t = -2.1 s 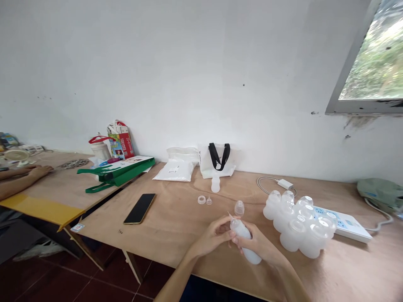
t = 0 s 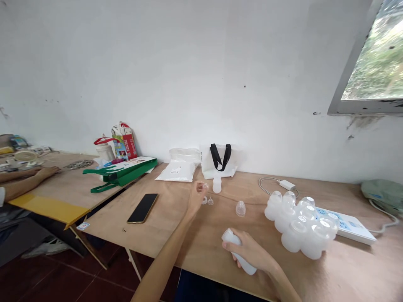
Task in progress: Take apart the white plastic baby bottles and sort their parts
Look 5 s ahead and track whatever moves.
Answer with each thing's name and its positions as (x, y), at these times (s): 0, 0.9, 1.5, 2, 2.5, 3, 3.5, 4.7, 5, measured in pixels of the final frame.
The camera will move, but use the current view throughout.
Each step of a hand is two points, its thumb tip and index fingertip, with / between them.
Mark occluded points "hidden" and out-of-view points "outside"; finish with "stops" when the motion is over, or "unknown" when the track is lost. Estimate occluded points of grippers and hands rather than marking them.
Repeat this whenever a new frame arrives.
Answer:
white bottle body: (241, 253) (241, 254) (241, 253) (239, 250) (235, 232) (248, 219) (230, 204) (228, 187) (228, 187)
clear dome cap: (241, 207) (241, 207) (241, 207) (241, 207) (241, 207) (241, 207) hidden (237, 202) (232, 201)
clear silicone nipple: (205, 187) (209, 200) stops
white screw ring: (228, 236) (227, 235) (227, 235) (227, 233) (229, 224) (199, 193) (199, 198) (204, 200) (204, 199)
left hand: (207, 187)/(205, 186) (211, 198)/(213, 198) (212, 200)/(213, 201) (227, 211)/(229, 207) (239, 227)/(236, 224) (201, 191)/(200, 188) (202, 200)/(204, 193) (211, 204)/(210, 199) (212, 204)/(211, 198)
right hand: (223, 244)/(230, 247) (224, 241)/(231, 246) (224, 242)/(230, 246) (224, 241)/(229, 244) (229, 234)/(229, 231) (242, 217)/(245, 208) (228, 205)/(229, 192) (234, 206)/(237, 191) (233, 205)/(237, 188)

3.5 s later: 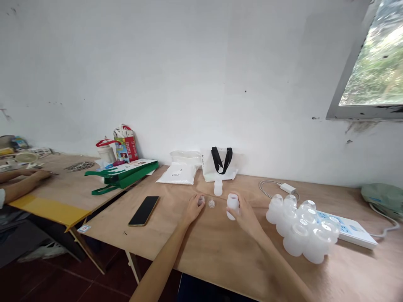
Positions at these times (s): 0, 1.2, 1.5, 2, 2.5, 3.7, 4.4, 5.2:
white bottle body: (232, 206) (229, 190) (229, 190) (229, 190) (229, 190) (229, 190) (229, 190) (213, 190)
white bottle body: (294, 243) (294, 243) (294, 243) (294, 243) (293, 244) (248, 244) (208, 224) (209, 224)
clear dome cap: (300, 228) (300, 228) (300, 228) hidden hidden (240, 235) (202, 203) (208, 206)
left hand: (203, 203)/(205, 196) (213, 206)/(212, 201) (214, 207)/(213, 201) (205, 204)/(202, 192) (205, 199)/(199, 189) (246, 247)/(242, 225) (205, 205)/(204, 201) (211, 211)/(209, 203)
right hand: (230, 207)/(230, 195) (236, 209)/(238, 194) (234, 208)/(238, 190) (283, 234)/(277, 220) (291, 232)/(287, 220) (238, 241)/(235, 230) (230, 188)/(235, 175) (212, 188)/(214, 183)

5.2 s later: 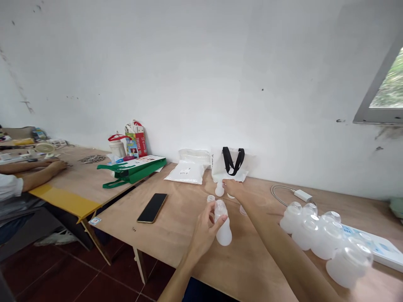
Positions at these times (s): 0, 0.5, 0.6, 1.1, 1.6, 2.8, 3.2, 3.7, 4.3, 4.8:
white bottle body: (220, 188) (213, 181) (213, 181) (211, 180) (209, 178) (212, 177) stops
white bottle body: (223, 191) (212, 190) stops
white bottle body: (223, 229) (216, 224) (216, 225) (213, 223) (214, 222) (245, 225) (254, 238) (244, 226) (264, 219) (256, 224)
clear dome cap: (220, 208) (212, 204) (211, 205) (206, 201) (208, 202) (235, 217) (238, 212) (204, 178) (245, 201) (248, 203)
clear silicone nipple: hidden hidden hidden hidden hidden hidden hidden (233, 214) (266, 201) (246, 209)
white screw ring: hidden hidden hidden hidden hidden hidden (244, 220) (239, 219) (265, 208) (250, 212)
left hand: (224, 215)/(221, 205) (216, 209)/(213, 200) (216, 209)/(213, 200) (211, 206)/(207, 198) (211, 206)/(208, 198) (248, 220)/(239, 221) (247, 210)/(236, 218) (214, 174)/(211, 185) (254, 204)/(245, 202) (249, 213)/(248, 207)
right hand: (222, 189)/(224, 184) (214, 186)/(215, 183) (216, 186)/(215, 183) unknown

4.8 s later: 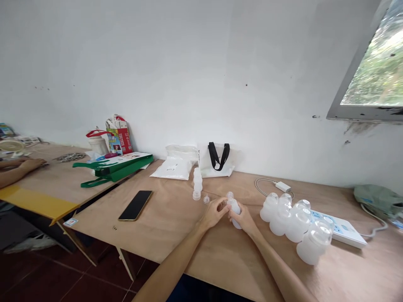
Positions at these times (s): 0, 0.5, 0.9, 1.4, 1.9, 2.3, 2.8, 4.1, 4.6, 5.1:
white bottle body: (236, 216) (238, 224) (232, 211) (232, 211) (234, 217) (234, 220) (235, 220) (235, 220) (234, 220) (226, 216)
clear silicone nipple: (229, 202) (227, 207) (224, 204) (225, 203) (214, 197) (205, 191) (206, 196) (206, 198) (206, 195) (206, 198)
white screw ring: (232, 205) (230, 210) (227, 206) (228, 207) (229, 208) (230, 206) (230, 205) (229, 205) (229, 206) (222, 210)
left hand: (230, 206)/(231, 201) (232, 208)/(233, 208) (227, 201)/(228, 206) (229, 201)/(225, 209) (226, 203)/(225, 207) (207, 188)/(208, 187) (207, 191)/(209, 193) (209, 199)/(210, 197) (209, 194)/(208, 190) (225, 209)/(217, 213)
right hand: (227, 209)/(229, 208) (225, 214)/(225, 217) (224, 212)/(224, 208) (227, 212)/(228, 206) (223, 212)/(224, 209) stops

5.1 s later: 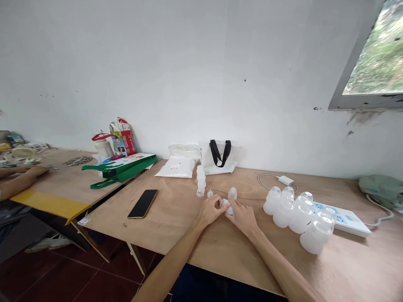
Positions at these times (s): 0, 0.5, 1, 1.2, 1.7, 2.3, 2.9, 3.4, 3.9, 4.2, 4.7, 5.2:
white bottle body: (230, 211) (233, 200) (226, 178) (212, 179) (209, 175) stops
white bottle body: (270, 205) (270, 205) (270, 205) (270, 205) (270, 205) (270, 205) (270, 205) (225, 216) (223, 211) (227, 214) (239, 222) (248, 211)
clear dome cap: (275, 194) (275, 194) (275, 194) (275, 194) (275, 194) hidden hidden (221, 208) (215, 200) (217, 192) (225, 191) (233, 189)
clear silicone nipple: hidden hidden hidden hidden hidden hidden hidden hidden hidden hidden (231, 201) (249, 191)
white screw ring: (225, 204) (198, 191) (200, 190) stops
white screw ring: hidden hidden hidden hidden hidden hidden hidden hidden hidden (224, 200) (233, 208) (249, 197)
left hand: (228, 203)/(220, 208) (204, 187)/(199, 191) (205, 192)/(201, 191) (204, 194)/(200, 194) (204, 194)/(202, 187) (202, 189)/(199, 186) (210, 193)/(209, 186) (227, 213)/(223, 199) (224, 199)/(214, 204) (224, 188)/(216, 198) unknown
right hand: (229, 210)/(228, 206) (232, 203)/(230, 192) (223, 182)/(227, 172) (211, 182)/(214, 173) (206, 179)/(209, 173) (232, 172)/(227, 167) (275, 196)/(269, 191) (224, 215)/(219, 200) (222, 214)/(218, 201) (219, 204)/(218, 201) (230, 211)/(231, 210) (244, 200)/(244, 198)

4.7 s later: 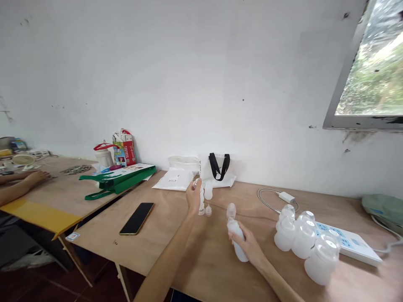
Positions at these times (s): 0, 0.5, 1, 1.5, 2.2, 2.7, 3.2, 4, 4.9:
white bottle body: (239, 242) (248, 230) (236, 232) (230, 228) (231, 225) (237, 229) (241, 234) (241, 233) (234, 229)
clear dome cap: (225, 206) (233, 205) stops
clear silicone nipple: (230, 218) (249, 207) (229, 215) (222, 218) (223, 216) (212, 208) (202, 200) (207, 208) (209, 208)
white screw ring: (232, 226) (250, 214) (232, 220) (226, 222) (227, 219) (229, 221) (232, 220) (232, 219) (227, 223)
right hand: (229, 229)/(230, 228) (244, 217)/(244, 215) (227, 226)/(227, 218) (224, 230)/(225, 223) (227, 227)/(228, 217) (228, 226)/(226, 218) (232, 222)/(230, 225) (232, 221)/(231, 224) (228, 230)/(228, 221)

